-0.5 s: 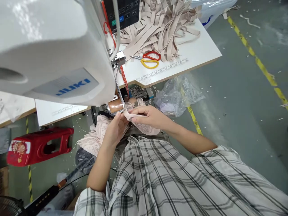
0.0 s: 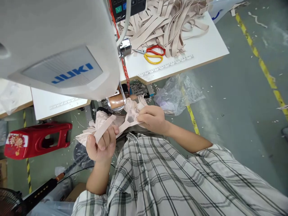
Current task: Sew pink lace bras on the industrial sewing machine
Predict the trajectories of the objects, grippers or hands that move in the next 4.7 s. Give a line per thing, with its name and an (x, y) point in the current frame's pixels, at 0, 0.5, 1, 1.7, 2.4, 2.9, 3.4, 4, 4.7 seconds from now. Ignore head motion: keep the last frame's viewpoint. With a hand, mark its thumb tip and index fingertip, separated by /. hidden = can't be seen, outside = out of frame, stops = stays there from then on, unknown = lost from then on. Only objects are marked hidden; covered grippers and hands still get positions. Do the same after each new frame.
pink lace bra with strap: (130, 114) (129, 116) (133, 120) (133, 115) (131, 112) (121, 112) (121, 118) stops
left hand: (88, 133)/(100, 150) (96, 149)/(103, 159) (8, 112)/(6, 118) (127, 118)/(127, 122) (126, 120)/(125, 121) (115, 118)/(119, 115) (125, 126)/(126, 134) (121, 118)/(122, 116) (124, 123)/(126, 126)
right hand: (134, 117)/(139, 123) (132, 122)/(144, 128) (143, 120)/(143, 123) (135, 113)/(135, 113) (132, 106)/(134, 108) (121, 119)/(122, 120) (131, 124)/(132, 120) (125, 120)/(123, 120) (128, 121)/(127, 124)

